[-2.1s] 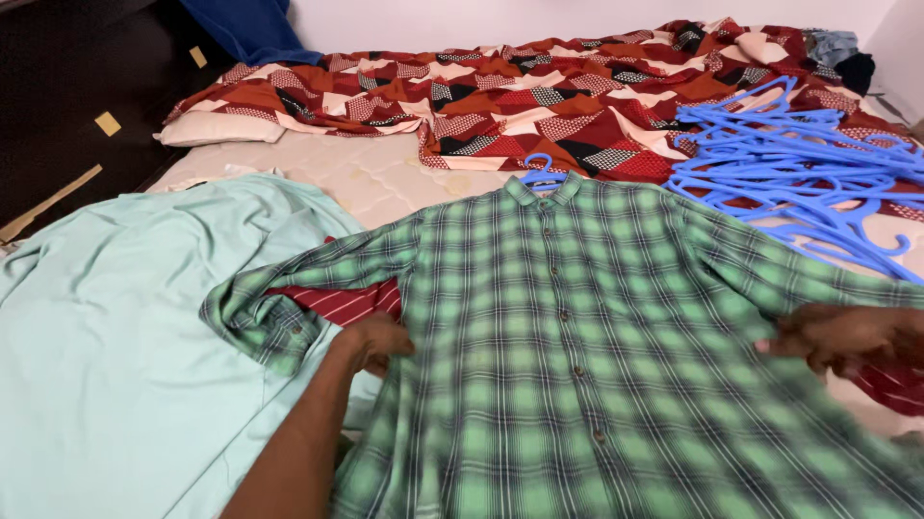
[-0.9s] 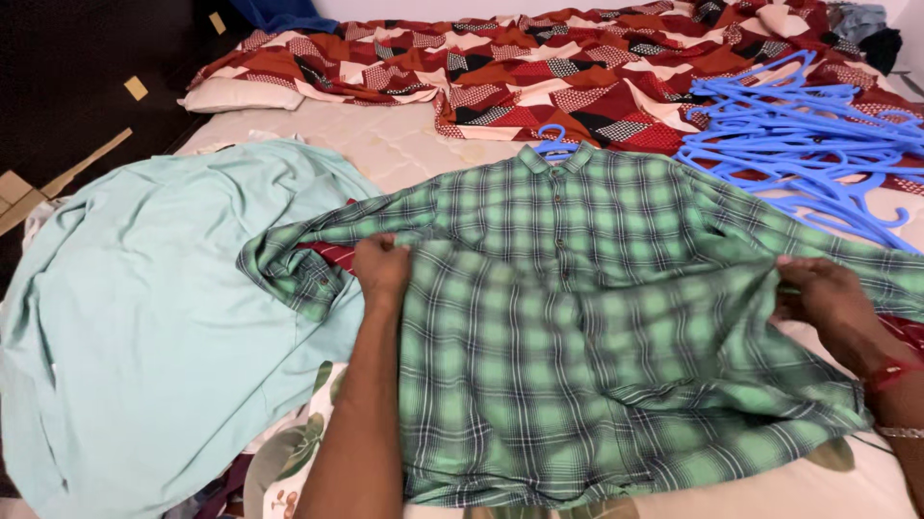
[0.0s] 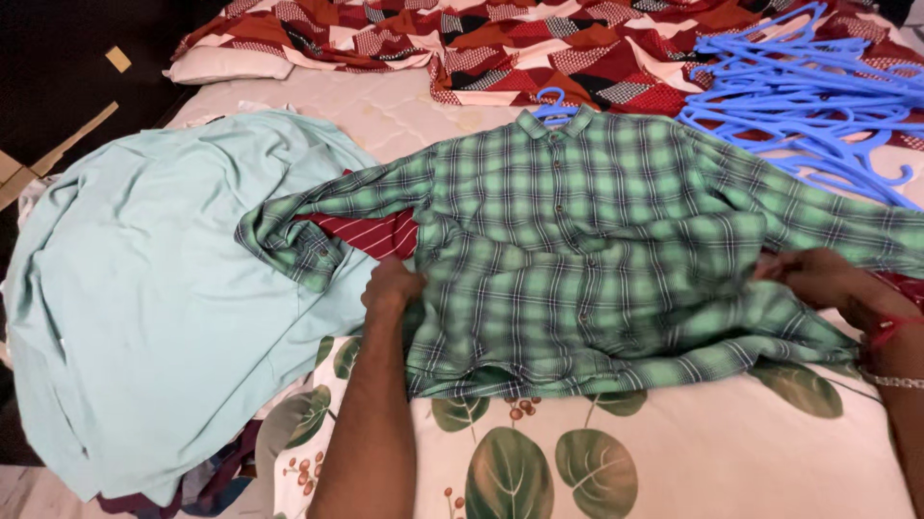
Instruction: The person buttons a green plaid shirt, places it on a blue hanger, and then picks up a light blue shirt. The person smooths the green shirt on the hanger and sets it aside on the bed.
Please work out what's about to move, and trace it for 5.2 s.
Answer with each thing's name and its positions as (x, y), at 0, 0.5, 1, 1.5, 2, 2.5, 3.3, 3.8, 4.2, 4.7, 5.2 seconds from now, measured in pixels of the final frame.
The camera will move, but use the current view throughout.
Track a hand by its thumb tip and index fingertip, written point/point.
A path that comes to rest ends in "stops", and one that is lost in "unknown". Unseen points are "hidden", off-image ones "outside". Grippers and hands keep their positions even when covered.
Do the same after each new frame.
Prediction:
green plaid shirt: (577, 257) (574, 242) (580, 211) (585, 223) (587, 221) (584, 216) (524, 222) (515, 232) (514, 244) (599, 163) (599, 163)
light blue shirt: (166, 296) (166, 296) (166, 296) (166, 296) (166, 296) (166, 296) (166, 296) (166, 296) (166, 296) (198, 284) (173, 285)
dark red striped shirt: (372, 234) (372, 234) (372, 234) (372, 234) (372, 234) (372, 234) (372, 234) (361, 236) (349, 207) (372, 224) (372, 224)
left hand: (425, 277)/(402, 276) (424, 240)/(404, 240) (417, 267)/(398, 231) (472, 290)/(432, 227) (436, 268)/(435, 242) (475, 308)/(458, 234) (306, 221)/(256, 223) (313, 224)/(301, 219) (390, 210)/(378, 224) (265, 273)/(252, 271) (78, 228)/(58, 234)
right hand: (763, 278)/(754, 277) (737, 270)/(759, 251) (773, 304)/(769, 302) (719, 268)/(751, 265) (733, 300)/(755, 300) (682, 282)/(708, 207) (634, 266)/(644, 236) (628, 258)/(639, 233) (629, 238)/(644, 231) (595, 239)/(603, 224) (604, 236)/(613, 226)

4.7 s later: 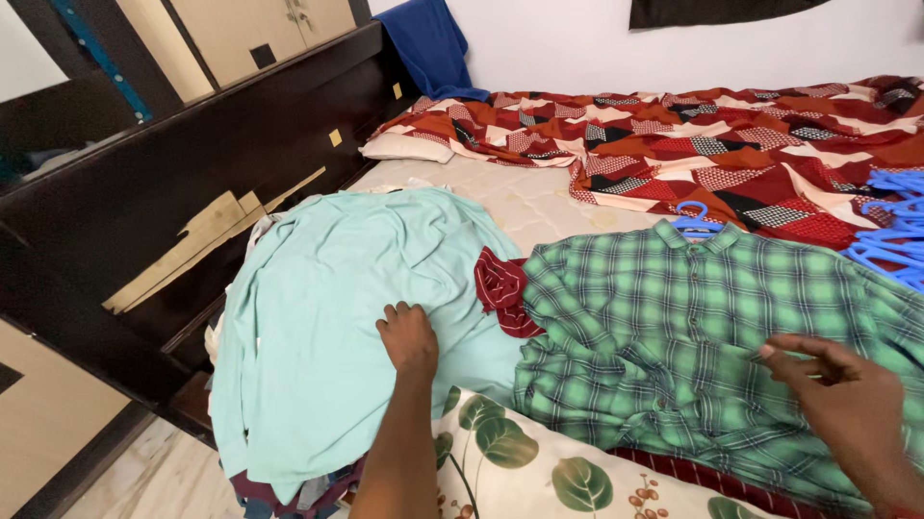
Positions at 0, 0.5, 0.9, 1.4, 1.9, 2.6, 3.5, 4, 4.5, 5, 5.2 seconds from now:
light blue shirt: (358, 320) (340, 317) (331, 304) (443, 340) (468, 360) (608, 376) (811, 421) (823, 429) (848, 416) (831, 394) (817, 405)
left hand: (426, 323)/(416, 319) (323, 264)/(312, 266) (394, 166)/(414, 183) (827, 327)/(783, 348) (545, 288)/(465, 278) (447, 243)/(437, 247) (707, 324)/(698, 305) (785, 361)/(784, 324) (770, 393)/(716, 279) (643, 298)/(641, 275) (628, 297)/(625, 277)
right hand: (768, 358)/(776, 344) (776, 357)/(786, 348) (766, 349)/(766, 340) (696, 336)/(673, 338) (689, 349)/(675, 346) (875, 339)/(855, 326) outside (779, 409)/(785, 345) (904, 395)/(889, 352) outside outside

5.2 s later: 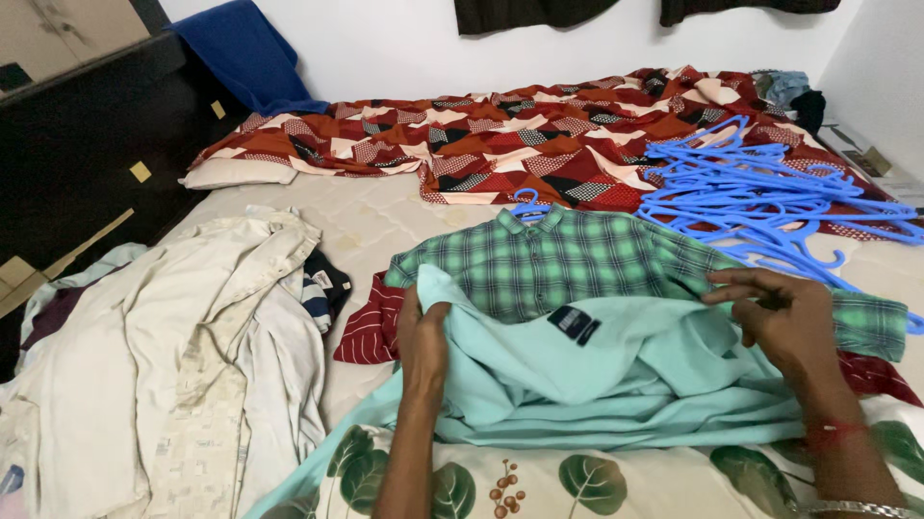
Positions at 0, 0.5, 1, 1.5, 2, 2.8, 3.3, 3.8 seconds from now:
light blue shirt: (577, 372) (613, 397) (610, 402) (584, 381) (577, 369) (614, 356) (586, 395) (582, 375)
left hand: (444, 303)/(443, 284) (590, 369)/(619, 343) (593, 369)/(584, 335) (550, 318)/(555, 311) (413, 286)/(429, 300) (430, 290)/(410, 289) (436, 301)/(442, 305) (413, 297)/(418, 302)
right hand: (737, 306)/(717, 276) (606, 368)/(597, 324) (613, 345)/(617, 324) (626, 357)/(655, 335) (733, 306)/(734, 281) (826, 289)/(854, 251) (723, 364)/(722, 330) (713, 334)/(721, 345)

